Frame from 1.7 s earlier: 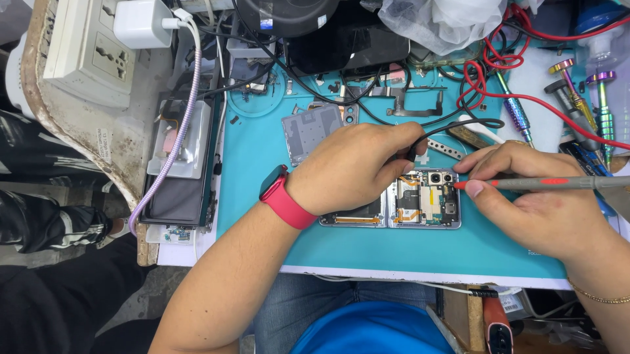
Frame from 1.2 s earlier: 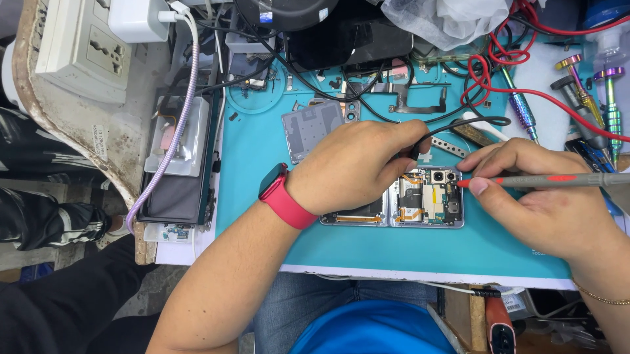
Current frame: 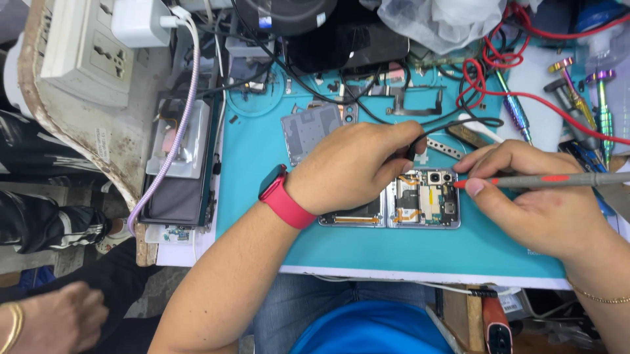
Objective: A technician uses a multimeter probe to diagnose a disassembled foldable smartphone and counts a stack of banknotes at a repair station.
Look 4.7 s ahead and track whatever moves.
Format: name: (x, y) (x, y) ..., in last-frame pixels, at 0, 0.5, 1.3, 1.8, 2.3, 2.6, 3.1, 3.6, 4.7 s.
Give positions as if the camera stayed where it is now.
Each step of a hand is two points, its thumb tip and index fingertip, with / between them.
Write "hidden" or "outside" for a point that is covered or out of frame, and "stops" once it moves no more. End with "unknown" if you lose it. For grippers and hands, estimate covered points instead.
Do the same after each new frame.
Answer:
grey and red multimeter probe: (542, 180) (546, 179) (549, 163) (545, 159) stops
right hand: (468, 178)/(478, 186) (472, 178)/(482, 185) (483, 171)/(486, 172) (475, 178)/(483, 180) (467, 179)/(479, 184) stops

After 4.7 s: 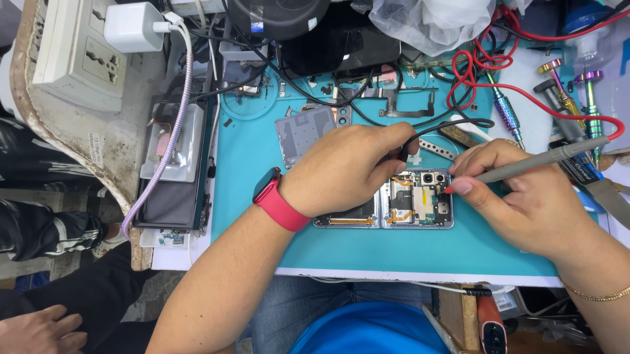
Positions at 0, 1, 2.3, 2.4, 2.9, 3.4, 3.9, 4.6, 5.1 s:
grey and red multimeter probe: (532, 162) (535, 160) (531, 161) (531, 161) (530, 162) (530, 159) (531, 162) (529, 177) (516, 181)
right hand: (457, 181)/(467, 186) (462, 178)/(470, 177) (459, 178)/(469, 179) (459, 178)/(470, 178) (460, 178)/(470, 176) (459, 177)/(471, 176) (460, 178)/(472, 176) (463, 180)/(460, 174) (454, 189)/(454, 181)

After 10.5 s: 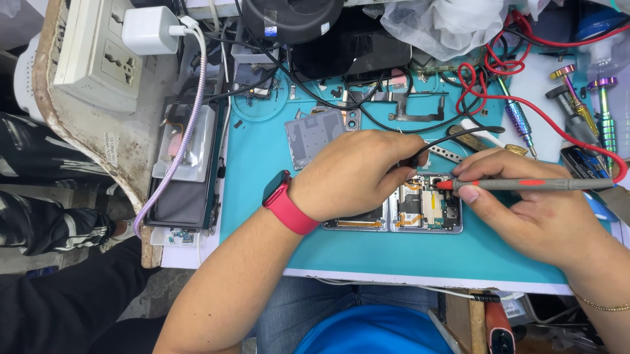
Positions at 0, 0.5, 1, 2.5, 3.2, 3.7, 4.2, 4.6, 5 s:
grey and red multimeter probe: (525, 184) (525, 184) (525, 184) (526, 184) (524, 184) (525, 184) (524, 185) (543, 175) (558, 189)
right hand: (463, 191)/(463, 182) (464, 191)/(463, 182) (465, 188)/(464, 177) (465, 188)/(465, 178) (464, 189)/(463, 180) (463, 189)/(462, 177) (464, 190)/(462, 178) (479, 182)/(490, 171) (489, 181)/(505, 183)

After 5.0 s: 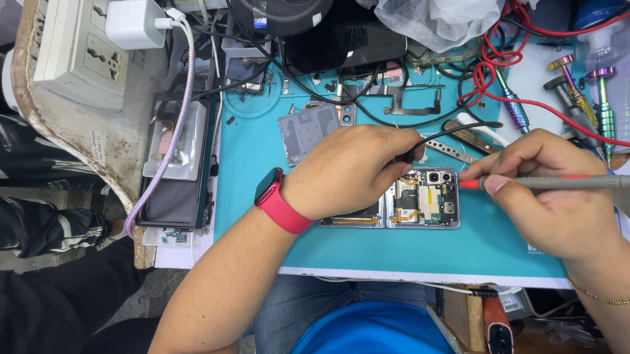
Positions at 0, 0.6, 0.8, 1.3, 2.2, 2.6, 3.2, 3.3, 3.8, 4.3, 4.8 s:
right hand: (487, 174)/(503, 177) (477, 180)/(493, 186) (476, 180)/(494, 186) (476, 180)/(494, 186) (477, 182)/(491, 187) (477, 182)/(493, 188) stops

